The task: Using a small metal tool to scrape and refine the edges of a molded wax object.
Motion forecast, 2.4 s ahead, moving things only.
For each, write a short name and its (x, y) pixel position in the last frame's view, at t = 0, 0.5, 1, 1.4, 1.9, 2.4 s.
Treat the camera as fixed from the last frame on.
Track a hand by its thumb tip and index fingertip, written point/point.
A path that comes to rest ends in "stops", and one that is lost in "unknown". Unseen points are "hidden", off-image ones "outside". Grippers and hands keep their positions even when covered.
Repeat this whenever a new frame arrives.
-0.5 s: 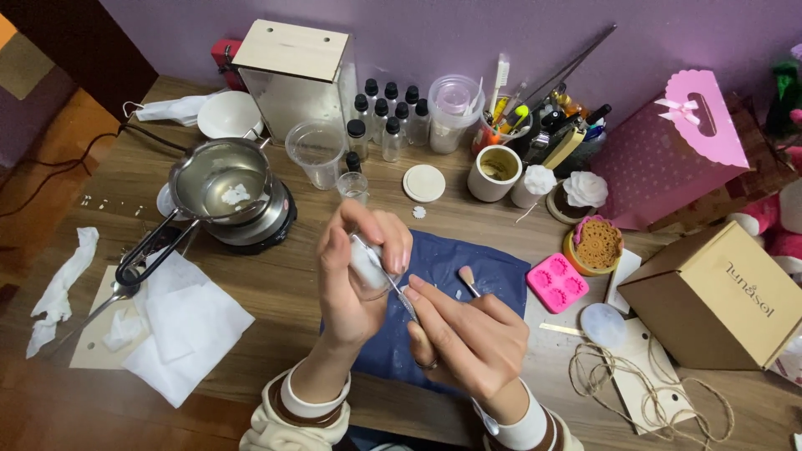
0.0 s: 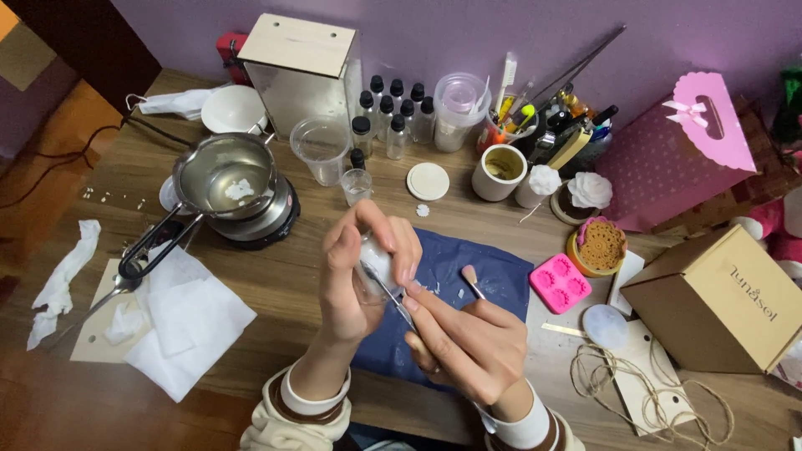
white molded wax object: (373, 266) (374, 264) (379, 263) (376, 265) (336, 245) (335, 247)
small metal sculpting tool: (405, 313) (394, 311) (399, 307) (402, 314) (397, 333) (407, 338)
left hand: (352, 227)/(387, 252) (344, 228)/(382, 244) (332, 233)/(384, 239) (330, 235)/(380, 242) (293, 206)/(337, 223) (292, 202)/(332, 221)
right hand: (414, 337)/(409, 301) (405, 335)/(402, 301) (409, 328)/(407, 298) (412, 334)/(408, 299) (409, 356)/(405, 320) (418, 357)/(410, 320)

